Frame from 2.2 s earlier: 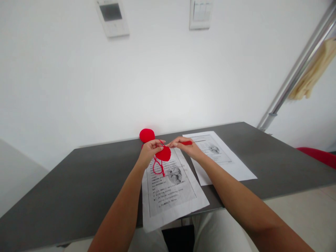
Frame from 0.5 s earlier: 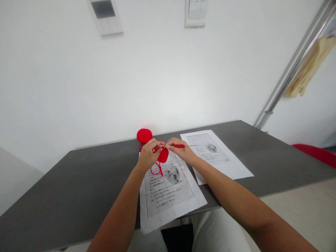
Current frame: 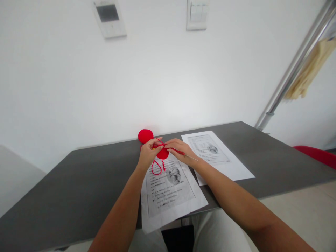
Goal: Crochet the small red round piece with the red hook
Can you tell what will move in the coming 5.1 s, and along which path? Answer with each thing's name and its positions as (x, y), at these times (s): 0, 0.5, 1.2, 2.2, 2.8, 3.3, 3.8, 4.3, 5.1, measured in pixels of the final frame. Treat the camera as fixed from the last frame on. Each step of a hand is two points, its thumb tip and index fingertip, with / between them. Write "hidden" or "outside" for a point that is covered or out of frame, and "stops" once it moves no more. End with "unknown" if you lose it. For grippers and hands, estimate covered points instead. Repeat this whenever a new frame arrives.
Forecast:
small round red crochet piece: (163, 153) (163, 151) (163, 152) (162, 154) (162, 155) (162, 154) (160, 158) (159, 160) (157, 157)
red-handled crochet hook: (177, 151) (176, 154) (174, 156) (176, 153) (177, 147) (183, 141) (179, 143) (179, 145) (176, 154)
left hand: (163, 146)/(162, 139) (164, 145)/(163, 141) (164, 146)/(163, 141) (162, 148)/(162, 143) (163, 149)/(164, 146) (165, 149)/(165, 144) (164, 151)/(164, 147) (163, 153)/(163, 149) (160, 150)/(161, 149)
right hand: (169, 150)/(164, 149) (168, 152)/(162, 150) (166, 152)/(163, 151) (167, 152)/(164, 152) (169, 147)/(167, 150) (174, 140)/(172, 144) (175, 141)/(172, 144) (173, 142)/(172, 146) (166, 153)/(161, 152)

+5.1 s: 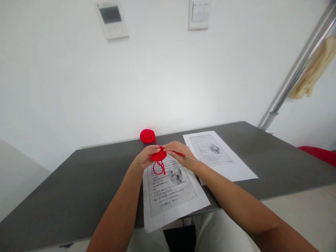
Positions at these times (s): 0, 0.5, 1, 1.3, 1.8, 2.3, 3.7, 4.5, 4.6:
red-handled crochet hook: (178, 153) (178, 152) (179, 150) (179, 151) (178, 158) (179, 151) (178, 153) (181, 146) (181, 146)
left hand: (162, 150)/(162, 149) (164, 152)/(165, 150) (163, 151)/(165, 146) (164, 151)/(166, 143) (165, 155)/(167, 147) (166, 148)/(167, 140) (167, 150)/(169, 145) (166, 155)/(169, 150) (165, 156)/(169, 150)
right hand: (168, 153)/(163, 152) (168, 152)/(163, 152) (167, 150)/(163, 151) (168, 150)/(163, 151) (167, 156)/(162, 155) (170, 149)/(165, 148) (168, 150)/(165, 149) (170, 148)/(171, 150) (170, 148)/(170, 150)

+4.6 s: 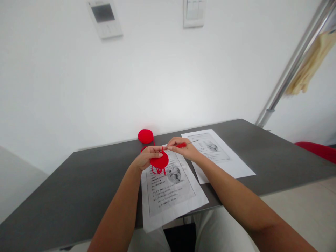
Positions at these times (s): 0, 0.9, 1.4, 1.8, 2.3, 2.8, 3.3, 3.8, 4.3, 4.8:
small round red crochet piece: (160, 160) (162, 157) (153, 159) (153, 162) (151, 165) (151, 166) (150, 165) (151, 167) (150, 168) (154, 166)
left hand: (163, 156)/(167, 150) (165, 151)/(166, 144) (159, 153)/(163, 146) (160, 157)/(164, 151) (159, 162)/(164, 156) (157, 162)/(162, 157) (157, 159)/(162, 157) (158, 162)/(162, 160) (157, 164)/(161, 162) (160, 160)/(162, 159)
right hand: (168, 148)/(168, 150) (170, 146)/(169, 146) (169, 147)/(167, 147) (169, 152)/(167, 151) (169, 154)/(167, 154) (170, 156)/(168, 156) (170, 155)/(167, 155) (169, 156)/(167, 156) (170, 158)/(167, 157) (168, 151)/(167, 152)

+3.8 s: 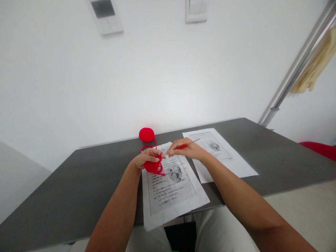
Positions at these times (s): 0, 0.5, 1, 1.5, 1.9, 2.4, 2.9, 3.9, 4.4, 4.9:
small round red crochet piece: (152, 165) (151, 167) (155, 165) (158, 158) (162, 155) (162, 156) (162, 157) (165, 155) (164, 153) (164, 152)
left hand: (159, 161)/(163, 158) (157, 163)/(162, 160) (161, 159)/(162, 158) (164, 154)/(165, 149) (165, 149)/(166, 145) (164, 150)/(165, 147) (165, 151)/(165, 148) (166, 148)/(167, 145) (166, 146)/(165, 141) (166, 145)/(167, 142)
right hand: (170, 155)/(168, 155) (171, 156)/(168, 156) (169, 149)/(168, 150) (167, 151)/(163, 151) (168, 146)/(166, 148) (171, 143)/(170, 145) (172, 144)/(171, 148) (168, 149)/(166, 151) stops

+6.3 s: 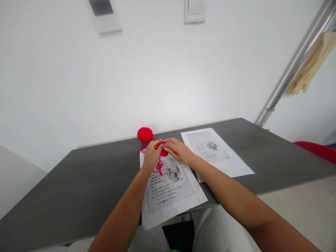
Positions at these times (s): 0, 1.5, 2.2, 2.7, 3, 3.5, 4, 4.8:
red-handled crochet hook: (175, 153) (177, 148) (178, 147) (177, 147) (177, 148) (182, 140) (180, 140) (177, 141)
left hand: (163, 145)/(164, 141) (162, 146)/(165, 144) (163, 148)/(165, 148) (163, 148)/(165, 146) (163, 150)/(165, 148) (168, 151)/(168, 147) (167, 148)/(168, 144) (164, 146)/(166, 143)
right hand: (166, 150)/(161, 148) (167, 146)/(165, 149) (167, 144)/(171, 151) (167, 146)/(167, 150) (167, 148)/(168, 151) (175, 133)/(171, 146) (181, 127)/(176, 142) (178, 129)/(174, 143)

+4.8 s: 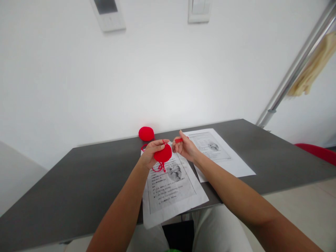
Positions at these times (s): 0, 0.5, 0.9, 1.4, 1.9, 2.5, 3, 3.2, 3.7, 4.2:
red-handled crochet hook: (179, 141) (179, 140) (179, 141) (181, 148) (179, 149) (179, 146) (178, 145) (178, 145) (180, 144) (179, 148)
left hand: (166, 146)/(167, 142) (167, 145)/(167, 144) (168, 147)/(168, 147) (165, 148)/(164, 150) (163, 151)/(163, 153) (165, 147)/(167, 141) (164, 144)/(164, 140) stops
right hand: (180, 129)/(176, 143) (180, 129)/(174, 141) (179, 132)/(173, 144) (169, 146)/(167, 149) (167, 151)/(163, 148) (167, 147)/(164, 147) (168, 145)/(165, 146) (167, 145)/(165, 147) (169, 142)/(166, 142) (169, 146)/(164, 145)

